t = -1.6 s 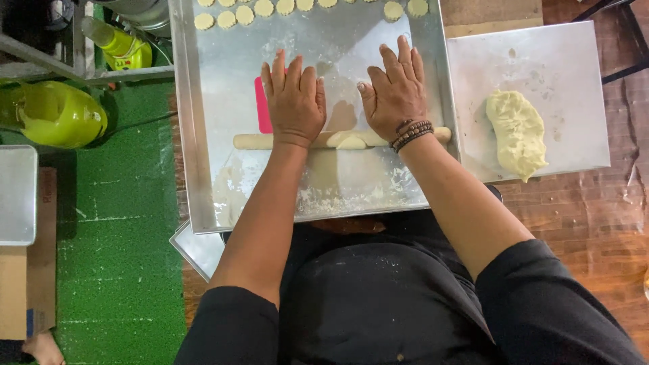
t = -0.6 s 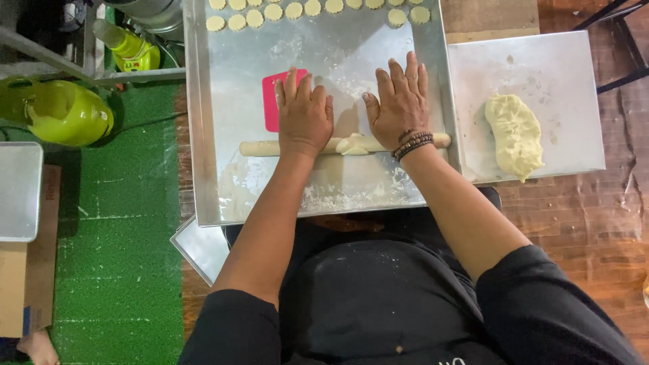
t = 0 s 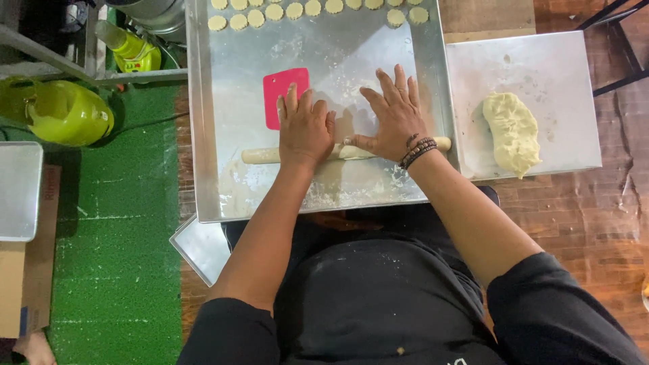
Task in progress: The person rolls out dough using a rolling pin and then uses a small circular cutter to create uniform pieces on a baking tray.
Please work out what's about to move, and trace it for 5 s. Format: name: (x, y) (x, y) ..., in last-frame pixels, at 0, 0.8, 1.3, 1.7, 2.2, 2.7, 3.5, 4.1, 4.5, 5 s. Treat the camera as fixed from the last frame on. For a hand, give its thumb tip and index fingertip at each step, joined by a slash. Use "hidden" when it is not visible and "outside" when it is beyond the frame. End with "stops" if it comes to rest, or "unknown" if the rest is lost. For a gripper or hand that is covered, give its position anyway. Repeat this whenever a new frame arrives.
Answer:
wooden rolling pin: (346, 151) (348, 162) (348, 162) (347, 148) (346, 146) (348, 159) (347, 155) (346, 136) (343, 130) (343, 125)
left hand: (330, 113)/(321, 116) (336, 136)/(328, 123) (336, 138)/(330, 121) (327, 108)/(321, 104) (329, 107)/(320, 106) (338, 134)/(326, 120) (334, 120)/(322, 101) (320, 76)/(311, 72) (335, 90)/(325, 84) (334, 86)/(325, 82)
right hand: (349, 140)/(362, 93) (351, 143)/(374, 103) (353, 143)/(377, 104) (359, 109)/(374, 87) (343, 149)/(351, 103) (345, 178)/(350, 117) (355, 130)/(367, 85) (352, 113)/(360, 81) (350, 100)/(353, 63) (355, 92)/(362, 59)

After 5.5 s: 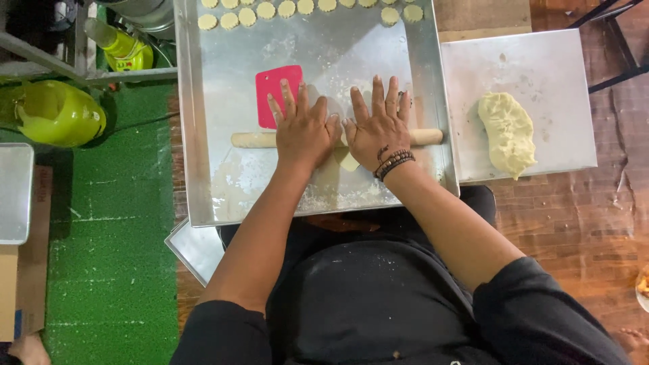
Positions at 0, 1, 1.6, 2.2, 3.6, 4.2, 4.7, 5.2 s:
wooden rolling pin: (338, 138) (341, 183) (339, 203) (339, 202) (338, 172) (339, 159) (338, 150) (337, 151)
small fluted metal cutter: (403, 101) (403, 101) (388, 115) (347, 152) stops
left hand: (335, 115)/(323, 103) (346, 190)/(327, 174) (336, 177)/(325, 164) (336, 177)/(326, 161) (319, 182)/(319, 179) (324, 168)/(325, 155) (326, 130)/(311, 113) (327, 135)/(314, 116)
right hand: (345, 123)/(355, 91) (360, 191)/(367, 161) (387, 122)/(390, 98) (350, 161)/(352, 132) (385, 176)/(377, 162) (369, 137)/(370, 131) (364, 120)/(368, 100) (365, 126)/(371, 107)

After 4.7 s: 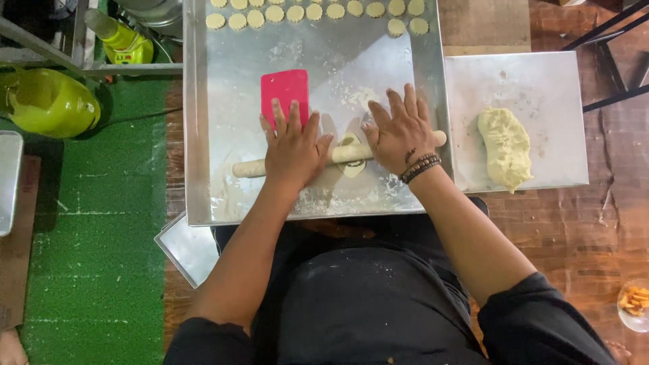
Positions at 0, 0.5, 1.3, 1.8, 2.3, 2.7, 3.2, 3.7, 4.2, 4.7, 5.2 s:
wooden rolling pin: (340, 154) (339, 156) (340, 158) (339, 147) (339, 147) (340, 161) (340, 154) (340, 146) (341, 172) (341, 198) (337, 205)
small fluted metal cutter: (351, 155) (351, 155) (351, 155) (351, 155) (351, 155) (351, 155) (351, 155) (351, 155) (351, 155) (351, 154) (386, 137)
left hand: (330, 134)/(315, 116) (330, 139)/(318, 120) (331, 141)/(316, 120) (326, 119)/(312, 100) (328, 122)/(313, 100) (333, 150)/(316, 125) (332, 138)/(314, 113) (329, 118)/(313, 99) (336, 171)/(319, 144) (327, 185)/(314, 171) (328, 187)/(314, 182)
right hand: (367, 126)/(372, 107) (368, 132)/(374, 114) (370, 135)/(378, 116) (367, 116)/(379, 97) (368, 119)/(380, 98) (371, 141)/(380, 120) (369, 131)/(380, 111) (366, 116)/(380, 95) (370, 167)/(382, 138) (350, 168)/(354, 135) (382, 145)/(390, 119)

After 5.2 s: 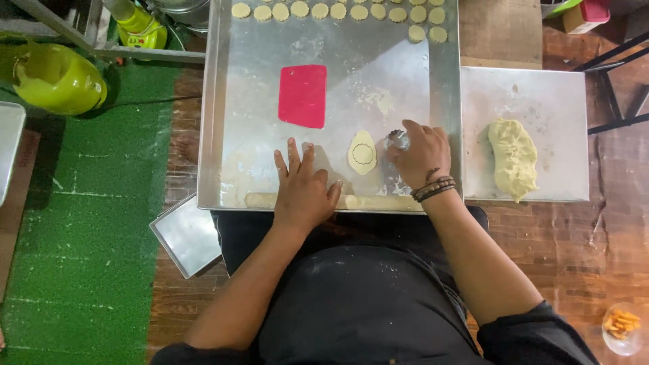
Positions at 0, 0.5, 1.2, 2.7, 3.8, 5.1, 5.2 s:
pink plastic dough scraper: (302, 96) (302, 96) (302, 96) (325, 124) (339, 143) (357, 120) (355, 100)
small flattened dough piece: (362, 153) (360, 154) (380, 187) (409, 164) stops
round scalloped dough cutout: (362, 154) (362, 154) (362, 154) (362, 154) (365, 155) (375, 127) (374, 106)
left hand: (340, 183)/(325, 177) (339, 185)/(324, 177) (339, 184)/(325, 177) (331, 135)/(307, 118) (347, 152)/(323, 144) (358, 120)/(341, 123) (356, 102)/(341, 105)
right hand: (393, 147)/(403, 123) (369, 142)/(362, 132) (401, 187)/(396, 180) (404, 179)/(403, 168) stops

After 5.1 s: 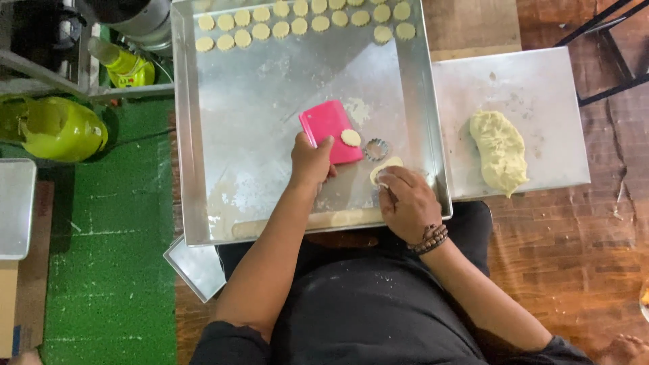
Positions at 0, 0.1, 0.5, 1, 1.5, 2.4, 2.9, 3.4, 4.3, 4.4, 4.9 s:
pink plastic dough scraper: (332, 134) (326, 114) (342, 26) (341, 34) (376, 75) (378, 78) (357, 69) (362, 69) (386, 64) (386, 66) (357, 70)
round scalloped dough cutout: (351, 138) (346, 117) (363, 34) (360, 43) (394, 42) (372, 39) (363, 33) (366, 33) (362, 40) (361, 41) (357, 36)
left hand: (330, 136)/(316, 140) (325, 118)/(313, 121) (337, 38)/(328, 42) (340, 41)/(323, 34) (368, 79)/(362, 77) (376, 84)/(366, 84) (355, 74)/(345, 73) (360, 73)/(353, 74) (381, 65)/(368, 64) (381, 66)/(370, 64) (350, 70)/(339, 70)

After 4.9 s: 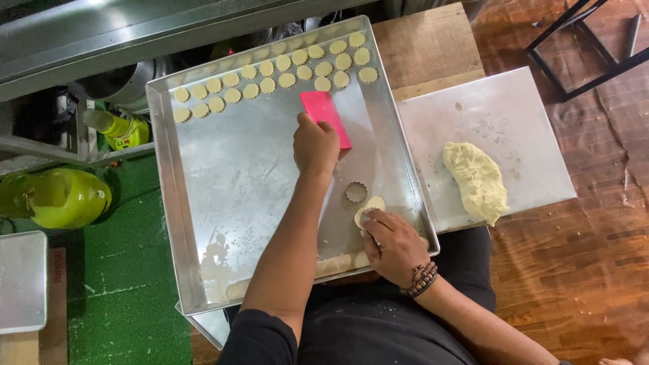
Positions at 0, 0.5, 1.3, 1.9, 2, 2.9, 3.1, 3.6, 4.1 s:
pink plastic dough scraper: (324, 121) (295, 156) (251, 184) stops
small flattened dough piece: (369, 211) (367, 215) (487, 158) hidden hidden hidden hidden hidden hidden
left hand: (317, 122)/(309, 121) (291, 163)/(285, 162) (231, 215)/(215, 210) (267, 245)/(259, 238) (269, 245)/(260, 238) (266, 247)/(259, 241) stops
right hand: (366, 232)/(360, 225) (363, 230)/(372, 200) (480, 158)/(480, 149) (450, 148)/(466, 145) (455, 147)/(467, 142) (461, 148)/(469, 139) (468, 139)/(467, 135) (474, 167)/(470, 139) (474, 146)/(472, 136)

